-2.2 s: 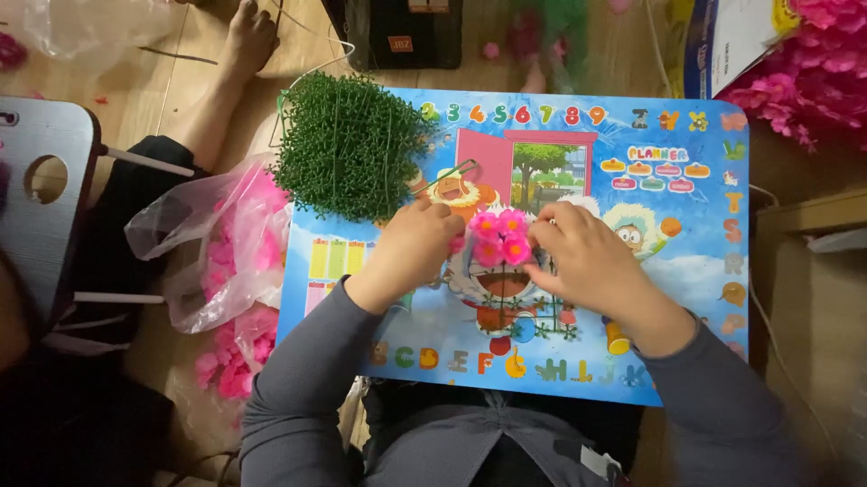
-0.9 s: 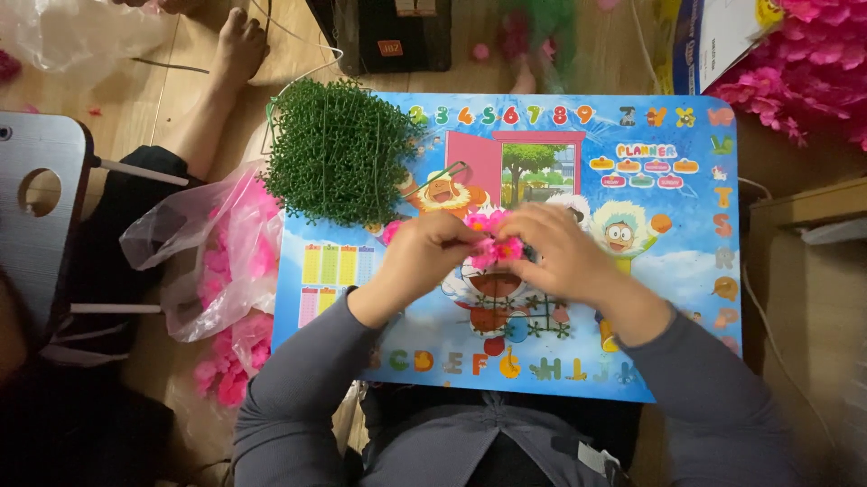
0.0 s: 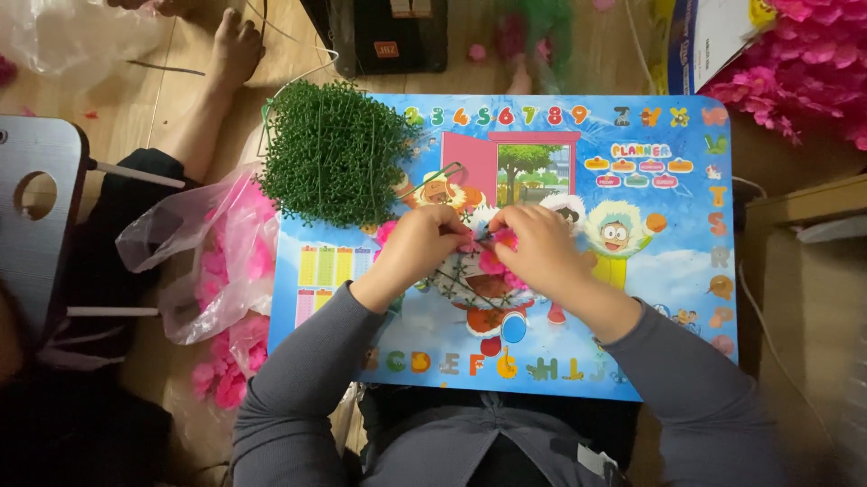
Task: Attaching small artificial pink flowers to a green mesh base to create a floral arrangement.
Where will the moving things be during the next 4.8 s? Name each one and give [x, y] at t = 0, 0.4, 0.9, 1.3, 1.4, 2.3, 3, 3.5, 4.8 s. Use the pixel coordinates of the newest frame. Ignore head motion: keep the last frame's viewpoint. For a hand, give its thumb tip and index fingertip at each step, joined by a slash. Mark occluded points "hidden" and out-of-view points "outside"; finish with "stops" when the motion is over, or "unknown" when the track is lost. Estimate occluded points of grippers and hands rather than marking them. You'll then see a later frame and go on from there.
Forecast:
green plastic mesh base with pink flowers: [481, 268] [480, 268] [483, 270] [485, 270] [485, 270] [482, 243] [493, 244] [493, 244] [498, 260]
small pink artificial flower: [470, 242] [476, 240] [484, 229] [492, 229] [491, 229] hidden hidden hidden hidden
small pink artificial flower: hidden [384, 257] [384, 257] [384, 257] [384, 257] [402, 254] [478, 268] [478, 252] [492, 243]
left hand: [467, 245]/[467, 236] [471, 244]/[472, 234] [475, 240]/[469, 235] [481, 235]/[478, 241] [482, 232]/[478, 237] [385, 251]/[393, 243] [461, 251]/[478, 219] [469, 244]/[476, 240] [481, 251]/[481, 238]
right hand: [498, 248]/[495, 233] [500, 246]/[487, 227] [492, 247]/[487, 225] [491, 247]/[488, 229] [493, 251]/[490, 232] [510, 223]/[519, 178] [484, 276]/[478, 250] [492, 263]/[485, 237] [512, 256]/[516, 224]

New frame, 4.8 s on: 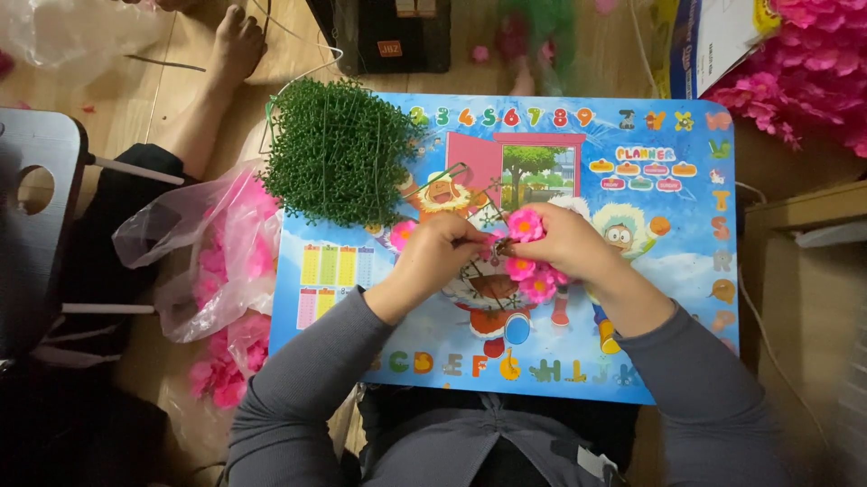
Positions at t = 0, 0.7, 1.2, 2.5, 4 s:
green plastic mesh base with pink flowers: [499, 260] [492, 257] [493, 257] [491, 276] [466, 282]
small pink artificial flower: [404, 235] [404, 235] [404, 235] [486, 259] [487, 242]
left hand: [481, 251]/[482, 238] [492, 249]/[486, 258] [494, 246]/[490, 251] [471, 267]/[465, 255] [474, 247]/[478, 235]
right hand: [513, 256]/[517, 224] [509, 255]/[511, 240] [520, 260]/[509, 249] [491, 269]/[489, 259] [503, 252]/[494, 226]

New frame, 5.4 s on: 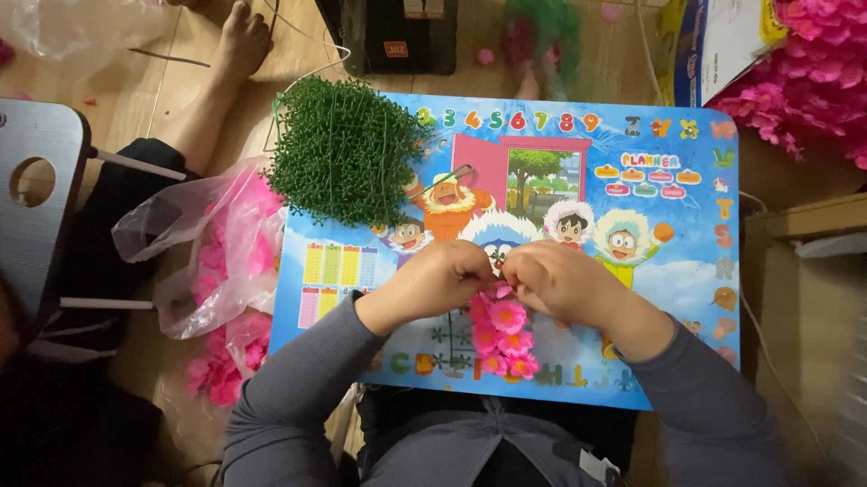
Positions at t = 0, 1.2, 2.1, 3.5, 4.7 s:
green plastic mesh base with pink flowers: [484, 318] [490, 294] [458, 255] [484, 253] [518, 304]
small pink artificial flower: [497, 287] [493, 248] hidden hidden hidden
small pink artificial flower: hidden hidden hidden [166, 373] [483, 232]
left hand: [477, 282]/[485, 288] [479, 259]/[489, 241] [230, 374]/[188, 365] [172, 381]/[162, 379] [452, 248]/[463, 218]
right hand: [512, 276]/[517, 277] [498, 251]/[506, 258] [456, 291]/[441, 249] [501, 282]/[489, 242] [499, 246]/[494, 221]

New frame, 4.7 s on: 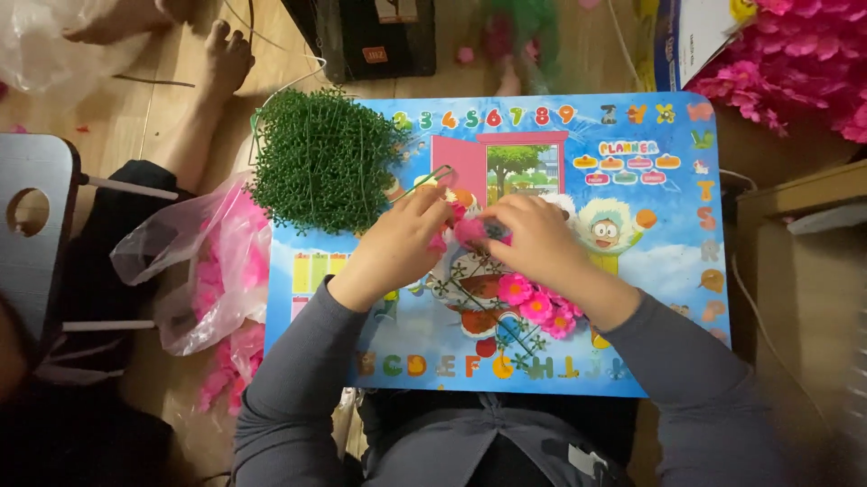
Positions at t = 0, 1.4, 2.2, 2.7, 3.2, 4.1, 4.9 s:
green plastic mesh base with pink flowers: [507, 300] [517, 291] [512, 285] [511, 283] [503, 280] [502, 278] [534, 262]
small pink artificial flower: [469, 230] [483, 247] [493, 244] [493, 242] [497, 240] hidden hidden
small pink artificial flower: hidden hidden [408, 221] [408, 221] [408, 221] hidden [442, 242]
small pink artificial flower: [454, 211] [440, 191] stops
left hand: [438, 247]/[447, 216] [473, 257]/[482, 249] [478, 242]/[481, 247] [479, 238]/[479, 246] [483, 238]/[483, 245] [488, 234]/[475, 203] [433, 240]/[437, 236]
right hand: [485, 243]/[480, 218] [499, 256]/[500, 228] [502, 240]/[492, 221] [501, 240]/[482, 221] [499, 240]/[484, 219] [507, 248]/[500, 222] [489, 236]/[465, 239]

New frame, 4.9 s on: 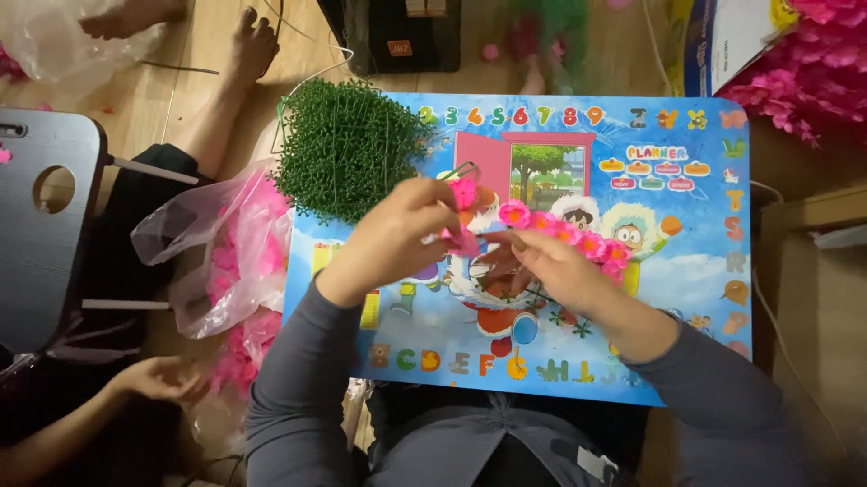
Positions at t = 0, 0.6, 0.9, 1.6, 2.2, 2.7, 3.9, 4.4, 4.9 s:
green plastic mesh base with pink flowers: [549, 264] [549, 264] [549, 264] [549, 266] [541, 259] [533, 260] stops
small pink artificial flower: [461, 242] [507, 232] [507, 220] [511, 216] [520, 250] [520, 244] hidden hidden hidden
small pink artificial flower: hidden hidden hidden hidden hidden hidden hidden [450, 242] [502, 235]
left hand: [451, 240]/[456, 236] [500, 248]/[497, 233] [496, 227]/[503, 216] [493, 222]/[496, 219] [494, 245]/[507, 250] [504, 241]/[506, 246] [510, 228]/[513, 200] [445, 252]/[454, 233] [493, 245]/[503, 224]
right hand: [507, 238]/[481, 240] [512, 246]/[521, 215] [513, 231]/[514, 216] [536, 248]/[550, 188] [532, 242]/[542, 212] [533, 247]/[534, 223] [530, 245]/[531, 212] [546, 224]/[555, 168] [510, 252]/[513, 226]

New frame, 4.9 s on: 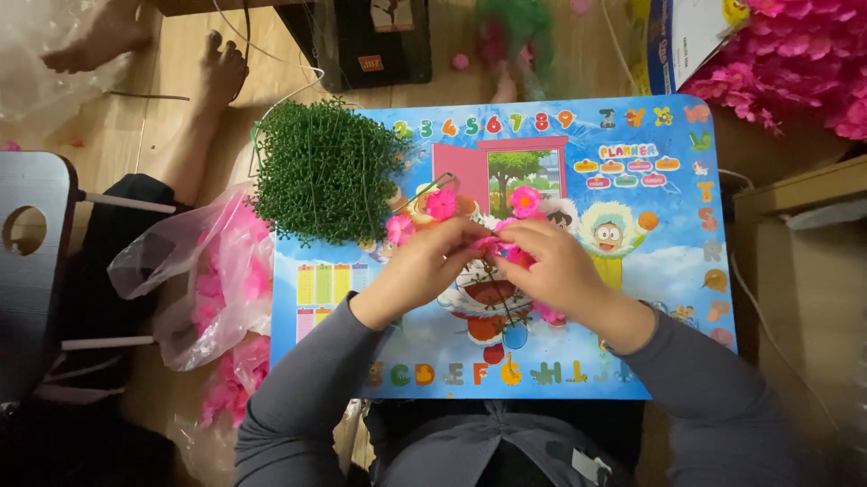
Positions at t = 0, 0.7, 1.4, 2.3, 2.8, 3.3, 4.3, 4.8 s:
green plastic mesh base with pink flowers: [515, 266] [516, 280] [508, 278] [504, 289] [506, 298] [535, 243] [497, 254] [497, 254]
small pink artificial flower: [400, 229] [400, 229] [400, 229] [400, 229] [400, 229] [409, 225] [488, 239] [489, 236]
left hand: [478, 256]/[486, 234] [463, 243]/[477, 239] [483, 256]/[469, 233] [492, 261]/[479, 251] [491, 265]/[470, 238] [414, 233]/[417, 207] [489, 254]/[487, 235] [478, 245]/[477, 237]
right hand: [496, 260]/[497, 235] [521, 242]/[540, 204] [508, 244]/[506, 208] [514, 264]/[488, 248] [503, 282]/[489, 256] [521, 233]/[548, 175] [502, 250]/[496, 233] [502, 251]/[493, 229]

